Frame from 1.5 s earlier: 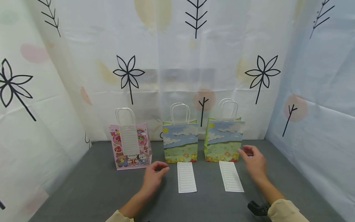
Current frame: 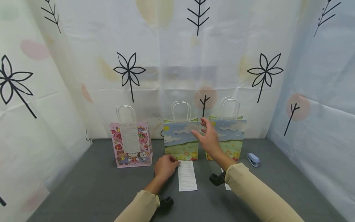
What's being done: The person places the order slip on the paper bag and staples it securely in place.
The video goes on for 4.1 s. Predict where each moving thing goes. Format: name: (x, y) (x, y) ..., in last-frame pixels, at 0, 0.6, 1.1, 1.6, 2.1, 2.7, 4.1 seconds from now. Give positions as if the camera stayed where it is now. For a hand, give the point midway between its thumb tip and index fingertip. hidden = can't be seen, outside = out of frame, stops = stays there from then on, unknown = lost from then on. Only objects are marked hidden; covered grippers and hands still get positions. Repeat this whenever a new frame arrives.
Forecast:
white lined order slip: (187, 176) (187, 176) (184, 178) (183, 175) (181, 164) (178, 147) (180, 139)
left hand: (177, 163) (179, 164) (177, 166) (176, 160) (173, 150) (172, 139) (174, 125)
right hand: (196, 124) (190, 119) (189, 124) stops

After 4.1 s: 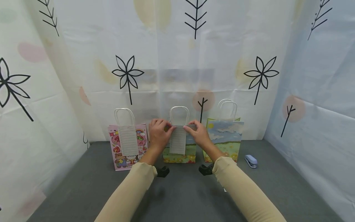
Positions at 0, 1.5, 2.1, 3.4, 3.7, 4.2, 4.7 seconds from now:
right hand: (185, 127) (185, 127) (188, 123) (236, 148) (247, 154) (255, 158) (253, 159)

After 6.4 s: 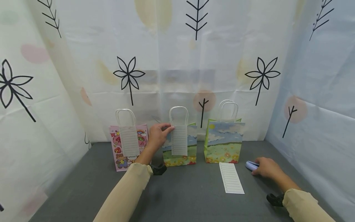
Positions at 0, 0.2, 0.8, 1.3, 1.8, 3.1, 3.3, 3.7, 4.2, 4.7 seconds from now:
small light blue stapler: (252, 166) (252, 165) (248, 162) (240, 160) (227, 158) (195, 140) (189, 133) (184, 126) (181, 125) (180, 126)
right hand: (254, 170) (253, 170) (249, 166) (239, 164) (225, 162) (192, 144) (186, 136) (181, 129) stops

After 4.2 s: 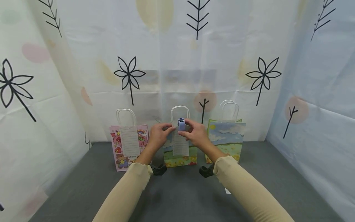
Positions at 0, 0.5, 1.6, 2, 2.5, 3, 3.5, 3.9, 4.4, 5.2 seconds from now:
small light blue stapler: (181, 125) (181, 126) (180, 127) (180, 127) (180, 127) (180, 126) (181, 126) (190, 127) (205, 133) (233, 149)
right hand: (178, 127) (179, 128) (179, 130) (179, 131) (179, 131) (179, 129) (180, 127) (187, 128) (202, 134) (230, 150)

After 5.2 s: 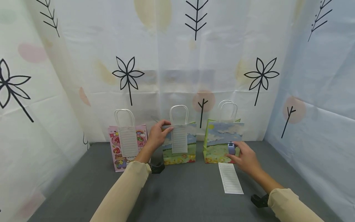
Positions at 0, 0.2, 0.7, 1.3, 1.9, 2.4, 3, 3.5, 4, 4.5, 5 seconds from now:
small light blue stapler: (231, 149) (238, 151) (249, 154) (255, 156) (258, 158) stops
left hand: (171, 127) (171, 126) (169, 125) (168, 124) (171, 128) (178, 140) (190, 152) (197, 158) (207, 164) (217, 169) (223, 173)
right hand: (229, 150) (237, 153) (250, 155) (256, 159) (259, 161) (259, 162) (262, 157) (257, 145) (249, 133) (241, 124) (236, 122)

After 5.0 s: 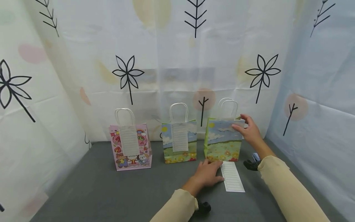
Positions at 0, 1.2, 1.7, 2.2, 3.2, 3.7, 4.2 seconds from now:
white lined order slip: (232, 176) (230, 182) (227, 184) (224, 182) (223, 145) (222, 142) (221, 142)
left hand: (224, 171) (220, 167) (218, 172) (216, 168) (217, 137) (217, 131) (217, 130)
right hand: (237, 120) (233, 123) (234, 124) (234, 125) stops

